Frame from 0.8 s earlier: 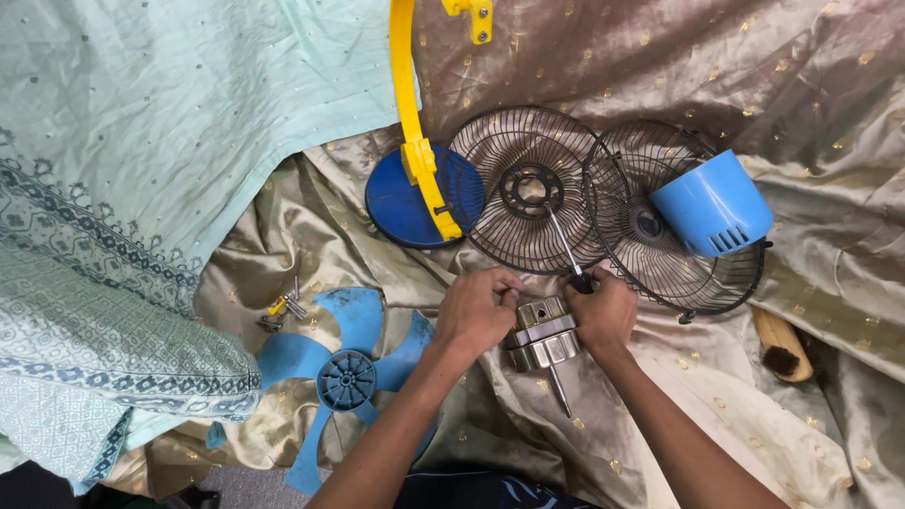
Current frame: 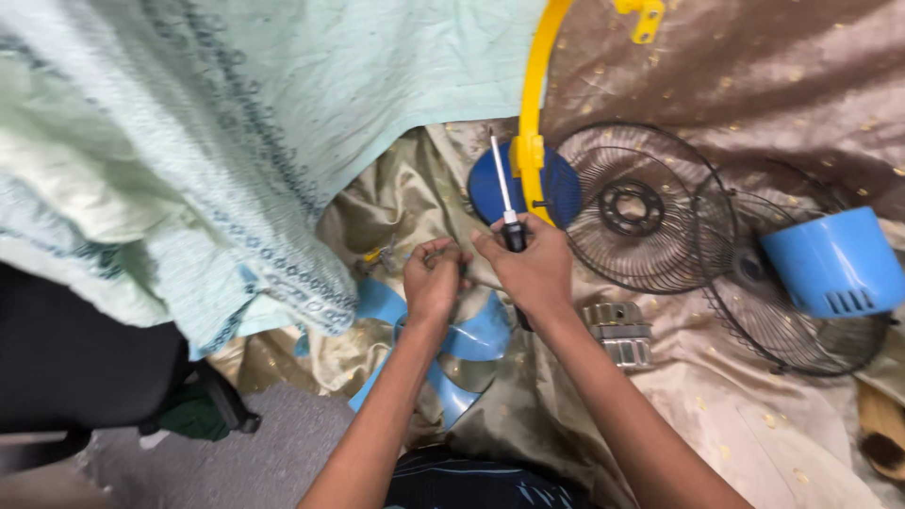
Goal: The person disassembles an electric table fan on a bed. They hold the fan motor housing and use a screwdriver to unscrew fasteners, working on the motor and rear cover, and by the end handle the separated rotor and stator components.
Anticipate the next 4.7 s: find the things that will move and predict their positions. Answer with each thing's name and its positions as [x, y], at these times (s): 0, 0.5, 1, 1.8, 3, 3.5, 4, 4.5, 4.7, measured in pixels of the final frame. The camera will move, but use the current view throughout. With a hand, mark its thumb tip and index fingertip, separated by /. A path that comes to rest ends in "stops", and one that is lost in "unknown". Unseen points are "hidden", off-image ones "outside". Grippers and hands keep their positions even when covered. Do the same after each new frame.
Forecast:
black-handled screwdriver: [513, 229] [607, 271] [613, 353] [629, 402] [671, 447] [662, 424] [671, 433] stops
metal front motor housing: [622, 353] [616, 361] [610, 368] [602, 365] [656, 410] [647, 391] [649, 388] [654, 383] [657, 387]
metal rear motor cover: [612, 314] [614, 321] [615, 328] [594, 325] [592, 320] [604, 335] stops
stator with red copper windings: [619, 332] [617, 340] [614, 348] [606, 344] [654, 368] [664, 343] [588, 293] [622, 315] [637, 329]
left hand: [452, 248]/[448, 242] [512, 286]/[501, 276] [588, 298]/[597, 290] [589, 302]/[562, 315] [586, 339]/[575, 297] [656, 348]/[633, 324] [544, 255]/[563, 277] [593, 347]/[580, 286] [596, 359]/[596, 293]
right hand: [475, 233]/[494, 237] [570, 283]/[586, 290] [561, 361]/[633, 351] [620, 350]/[591, 379] [690, 401]/[642, 419] [688, 381]/[640, 405] [676, 384]/[641, 406] [677, 379]/[634, 397] [683, 386]/[634, 401]

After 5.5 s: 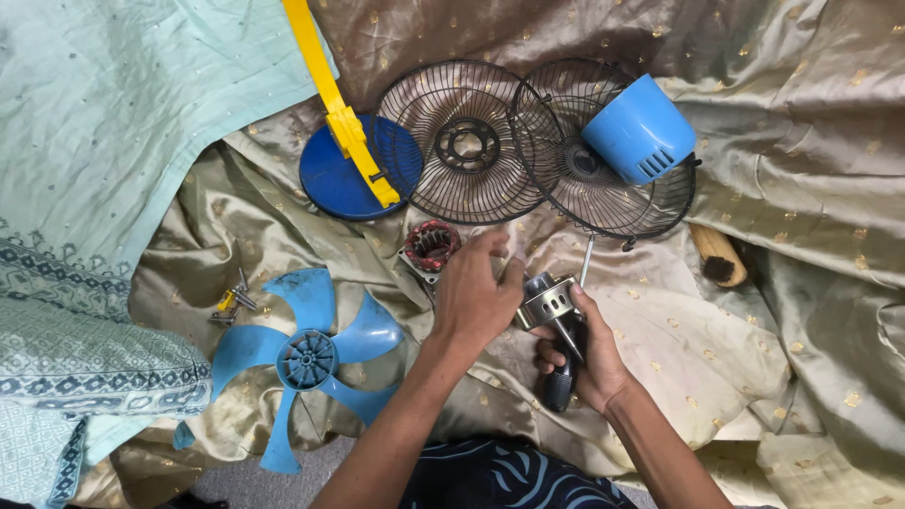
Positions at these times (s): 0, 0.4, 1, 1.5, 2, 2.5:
black-handled screwdriver: [571, 327] [560, 327] [589, 313] [586, 292] [580, 278] [596, 289]
metal front motor housing: [547, 304] [524, 311] [548, 302] [554, 287] [544, 279] [537, 279]
metal rotor with shaft: [539, 287] [506, 291] [419, 245] [442, 282] [466, 258] [465, 258]
left hand: [515, 260]/[503, 242] [488, 269]/[488, 261] [394, 243]/[400, 229] [415, 266]/[419, 259] [446, 259]/[439, 242] [423, 267]/[424, 247]
right hand: [577, 287]/[541, 324] [544, 299]/[534, 324] [562, 299]/[559, 317] [531, 312]/[573, 270] [534, 303]/[586, 256] [585, 305]/[594, 281]

